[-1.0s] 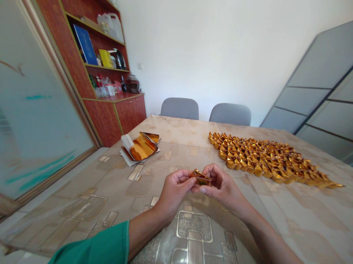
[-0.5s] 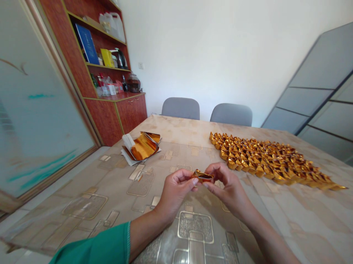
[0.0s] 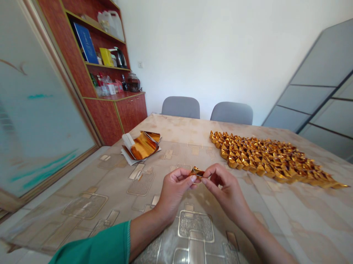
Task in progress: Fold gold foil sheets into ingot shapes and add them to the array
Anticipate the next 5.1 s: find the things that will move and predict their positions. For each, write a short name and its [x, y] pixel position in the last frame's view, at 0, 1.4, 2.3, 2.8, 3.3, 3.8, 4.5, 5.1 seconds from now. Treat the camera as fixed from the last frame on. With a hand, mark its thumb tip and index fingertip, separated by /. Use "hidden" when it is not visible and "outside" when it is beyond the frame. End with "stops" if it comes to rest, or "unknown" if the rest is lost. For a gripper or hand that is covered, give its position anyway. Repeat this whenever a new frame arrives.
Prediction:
right hand: [204, 179]/[205, 180] [205, 178]/[208, 172] [202, 178]/[205, 182] [199, 180]/[206, 185] [203, 176]/[207, 183] [202, 175]/[203, 184] [201, 179]/[202, 180] [202, 178]/[204, 176]

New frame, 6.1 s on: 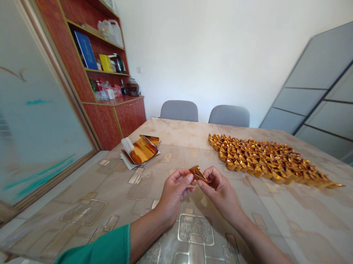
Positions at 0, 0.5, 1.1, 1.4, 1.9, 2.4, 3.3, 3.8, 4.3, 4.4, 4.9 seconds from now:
gold foil ingot: [199, 175] [200, 179] [205, 188] [203, 185] [200, 189] [199, 189] [198, 187] [199, 188] [195, 188] [195, 188] [200, 174]
left hand: [194, 175]/[190, 176] [196, 177]/[193, 179] [200, 187]/[201, 188] [198, 185]/[197, 183] [197, 185]/[195, 180] [197, 183]/[195, 177] [200, 183]/[193, 180] [201, 189]/[196, 181] [198, 182]/[192, 180] [198, 181]/[193, 180] [191, 174]/[194, 171]
right hand: [199, 180]/[205, 182] [208, 173]/[201, 181] [208, 183]/[208, 192] [207, 181]/[207, 188] [206, 182]/[207, 189] [206, 180]/[210, 191] [204, 182]/[211, 192] [204, 181]/[209, 191] [202, 183]/[204, 191] [202, 183]/[204, 191] [208, 176]/[209, 182]

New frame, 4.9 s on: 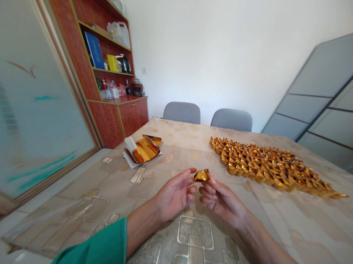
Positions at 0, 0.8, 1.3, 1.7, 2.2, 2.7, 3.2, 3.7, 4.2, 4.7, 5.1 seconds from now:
gold foil ingot: [202, 176] [201, 188] [199, 190] [201, 197] [199, 190] [195, 186] [194, 187] [194, 187] [194, 189] [197, 188] [199, 190]
left hand: [193, 175]/[196, 173] [195, 182]/[196, 177] [195, 183]/[196, 176] [200, 188]/[201, 182] [201, 187]/[200, 178] [200, 181]/[202, 181] [199, 182]/[200, 185] [199, 181]/[198, 181] [200, 183]/[200, 183] [195, 181]/[198, 184] [196, 186]/[196, 181]
right hand: [211, 179]/[211, 185] [208, 185]/[207, 193] [205, 185]/[204, 190] [206, 184]/[202, 190] [207, 181]/[204, 186] [202, 183]/[206, 190] [201, 188]/[203, 184] [199, 185]/[204, 190] [200, 189]/[201, 195] [205, 188]/[205, 192] [206, 191]/[204, 196]

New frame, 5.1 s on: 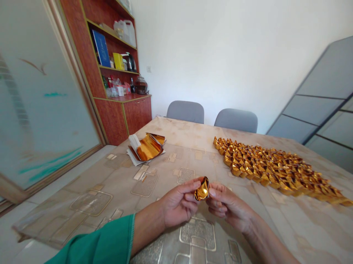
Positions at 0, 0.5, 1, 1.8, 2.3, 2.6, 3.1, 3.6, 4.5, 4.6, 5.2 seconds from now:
gold foil ingot: [202, 190] [203, 194] [200, 192] [201, 191] [206, 188] [206, 191] [207, 192] [202, 189] [199, 190] [199, 190] [204, 178]
left hand: [199, 186]/[199, 181] [201, 188]/[200, 185] [204, 189]/[200, 184] [204, 195]/[201, 187] [201, 186]/[204, 185] [201, 188]/[203, 181] [203, 190]/[205, 184] [207, 191]/[204, 185] [204, 186]/[203, 188] [204, 185]/[202, 188] [202, 182]/[200, 174]
right hand: [209, 192]/[208, 196] [211, 195]/[210, 199] [208, 193]/[208, 198] [207, 192]/[208, 197] [211, 190]/[208, 195] [212, 193]/[208, 196] [213, 192]/[207, 193] [208, 192]/[205, 194] [207, 193]/[204, 196] [207, 193]/[204, 196] [207, 188]/[209, 188]

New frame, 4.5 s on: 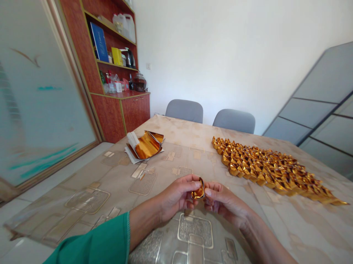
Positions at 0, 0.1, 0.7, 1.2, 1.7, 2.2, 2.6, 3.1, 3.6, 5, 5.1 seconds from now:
gold foil ingot: [198, 189] [197, 189] [203, 177] [200, 183] [206, 179] [205, 178] [202, 178] [203, 178] [206, 177] [309, 197] [307, 197]
left hand: [203, 185]/[201, 187] [203, 184]/[201, 187] [202, 181]/[199, 173] [199, 178]/[198, 178] [206, 187]/[204, 175] [205, 187]/[201, 177] [206, 187]/[201, 177] [204, 183]/[202, 175] [201, 177]/[200, 173] [202, 185]/[202, 186] [202, 186]/[203, 187]
right hand: [206, 192]/[203, 195] [205, 192]/[202, 195] [205, 187]/[208, 187] [198, 191]/[205, 194] [206, 191]/[199, 180] [207, 185]/[206, 178] [206, 186]/[204, 186] [209, 181]/[207, 181] [208, 182]/[208, 178] [298, 196]/[302, 197] [297, 195]/[301, 195]

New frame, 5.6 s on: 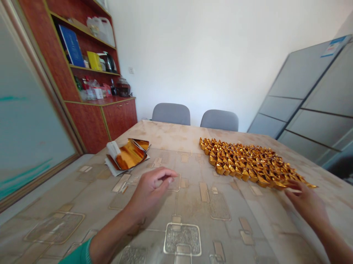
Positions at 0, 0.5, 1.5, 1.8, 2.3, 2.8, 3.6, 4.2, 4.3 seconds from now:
gold foil sheet: [130, 155] [130, 154] [132, 155] [134, 152] [188, 193] [186, 199] [190, 200] [188, 197] [188, 197]
left hand: [172, 178]/[176, 179] [129, 169]/[133, 156] [125, 163]/[126, 165] [129, 163]/[135, 164] [170, 216]/[177, 215] [170, 201]/[171, 190] [176, 200]/[182, 192] [189, 253]/[195, 204] [189, 253]/[194, 204]
right hand: [285, 188]/[285, 184] [214, 169]/[211, 167] [217, 163]/[216, 162] [203, 171]/[200, 170] [193, 182]/[190, 170] [199, 202]/[197, 209] [199, 192]/[202, 201] [200, 192]/[204, 199] [200, 191]/[204, 200]

